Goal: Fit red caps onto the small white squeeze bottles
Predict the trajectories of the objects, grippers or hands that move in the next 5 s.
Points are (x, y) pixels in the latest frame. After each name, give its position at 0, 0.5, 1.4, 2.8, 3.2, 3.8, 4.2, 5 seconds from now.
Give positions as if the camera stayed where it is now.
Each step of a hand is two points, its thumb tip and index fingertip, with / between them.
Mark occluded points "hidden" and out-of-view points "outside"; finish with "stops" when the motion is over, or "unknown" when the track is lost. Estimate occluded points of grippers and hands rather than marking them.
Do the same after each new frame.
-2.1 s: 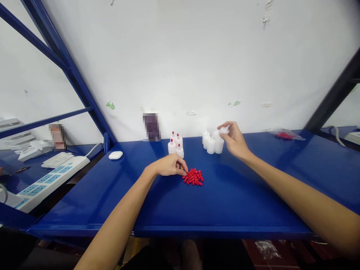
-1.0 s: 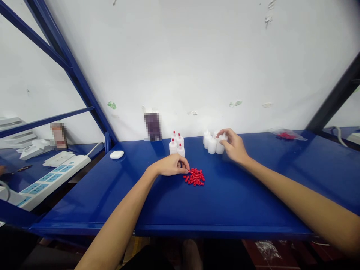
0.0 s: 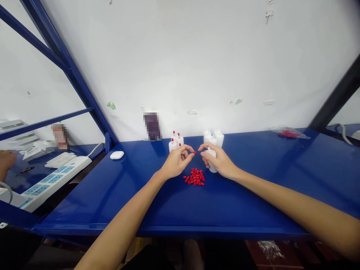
small white squeeze bottle: (211, 160) (206, 159) (206, 163) (210, 161) (210, 161) (207, 160) (206, 159) (204, 159)
left hand: (195, 155)/(194, 154) (195, 157)/(196, 156) (197, 160)/(197, 166) (177, 142)/(181, 137) (178, 142)/(178, 134) (190, 168)/(198, 170) (189, 170)/(198, 169) (194, 158)/(197, 156)
right hand: (201, 153)/(200, 152) (197, 160)/(202, 161) (196, 162)/(202, 166) (203, 150)/(199, 155) (202, 153)/(199, 155) (202, 152)/(198, 155) (202, 152)/(197, 156) (200, 159)/(197, 158)

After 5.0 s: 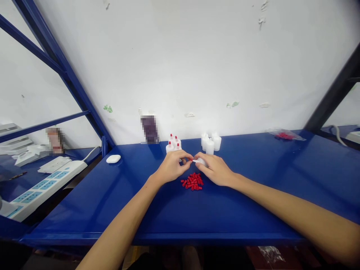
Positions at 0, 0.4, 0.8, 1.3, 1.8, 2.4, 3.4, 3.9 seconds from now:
left hand: (191, 162)/(194, 160) (194, 164)/(198, 163) (198, 166)/(201, 165) (198, 164)/(205, 161) (177, 140)/(175, 140) (173, 138)/(175, 136) (195, 160)/(197, 158) (197, 164)/(200, 163)
right hand: (197, 163)/(195, 162) (196, 161)/(198, 165) (193, 163)/(206, 170) (196, 160)/(203, 169) (197, 156)/(202, 166) (198, 156)/(201, 166) (199, 156)/(201, 166) (196, 161)/(203, 169)

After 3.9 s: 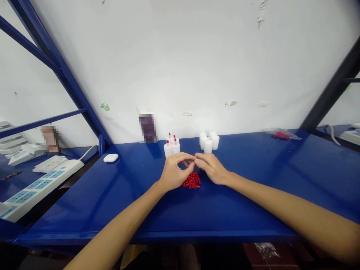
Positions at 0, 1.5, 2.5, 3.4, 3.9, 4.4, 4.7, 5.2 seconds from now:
small white squeeze bottle: (200, 163) hidden hidden hidden (170, 165) (170, 165) (171, 161) (171, 162)
small red cap: hidden hidden hidden hidden (170, 161) (170, 161) (164, 153) (170, 156)
left hand: (194, 162)/(198, 162) (176, 161)/(170, 167) (187, 175)/(191, 176) (189, 169)/(192, 167) (192, 170)/(195, 169) (194, 173)/(199, 171) (167, 155)/(166, 158) (170, 157)/(169, 156)
right hand: (194, 159)/(200, 168) (194, 162)/(197, 165) (196, 156)/(195, 165) (190, 167)/(194, 170) (191, 168)/(195, 168) (194, 169)/(192, 167) (196, 161)/(193, 157) (195, 162)/(195, 164)

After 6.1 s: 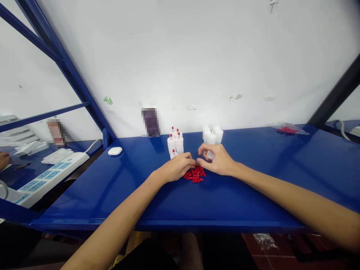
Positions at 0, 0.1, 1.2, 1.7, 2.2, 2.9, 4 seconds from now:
small white squeeze bottle: (174, 156) (174, 156) (174, 156) (188, 154) (175, 155) hidden (174, 153)
small white squeeze bottle: (211, 139) (211, 139) (211, 139) (211, 139) (211, 139) (211, 139) (209, 150)
small red cap: (174, 151) (174, 151) (174, 151) (182, 148) (173, 148) hidden (174, 147)
left hand: (194, 166)/(198, 171) (194, 165)/(198, 169) (200, 164)/(204, 162) (183, 149)/(184, 150) (174, 148)/(173, 148) (177, 150)/(178, 154) (203, 179)/(206, 170)
right hand: (199, 160)/(201, 157) (200, 160)/(201, 159) (201, 160)/(197, 157) (198, 156)/(195, 148) (224, 129)/(222, 126) (217, 128)/(212, 121) (210, 143)/(202, 147)

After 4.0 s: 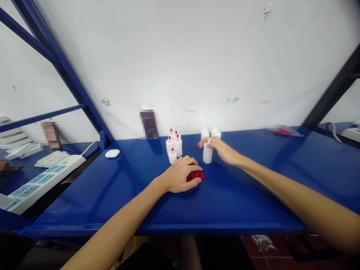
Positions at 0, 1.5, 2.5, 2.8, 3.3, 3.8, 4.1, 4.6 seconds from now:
small white squeeze bottle: (208, 152) (210, 151) (202, 160) (202, 158) (202, 158) (203, 159) (204, 159) (208, 156)
left hand: (202, 181)/(205, 172) (190, 162)/(197, 163) (194, 163)/(199, 160) (195, 162)/(200, 160) (194, 162)/(199, 161) (195, 162)/(199, 158) (197, 164)/(202, 160) (168, 141)/(165, 149)
right hand: (208, 144)/(201, 149) (199, 151)/(206, 153) (197, 162)/(195, 159) (198, 160)/(195, 161) (195, 160)/(194, 162) (193, 160)/(202, 164) (193, 160)/(203, 165) (203, 144)/(200, 155)

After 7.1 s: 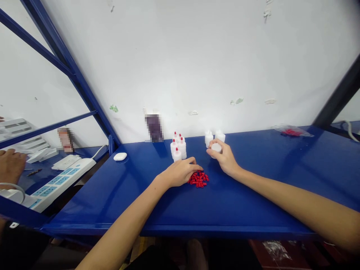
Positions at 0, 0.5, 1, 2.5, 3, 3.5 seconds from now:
small white squeeze bottle: (216, 149) (212, 158) (211, 156) (205, 160) stops
left hand: (195, 170)/(204, 170) (195, 169)/(203, 170) (197, 170)/(205, 171) (199, 162)/(202, 157) (199, 161)/(201, 158) (200, 162)/(202, 160)
right hand: (207, 149)/(211, 150) (204, 151)/(206, 156) (206, 155)/(207, 160) (198, 166)/(198, 166) (197, 167)/(198, 166) (199, 156)/(205, 168)

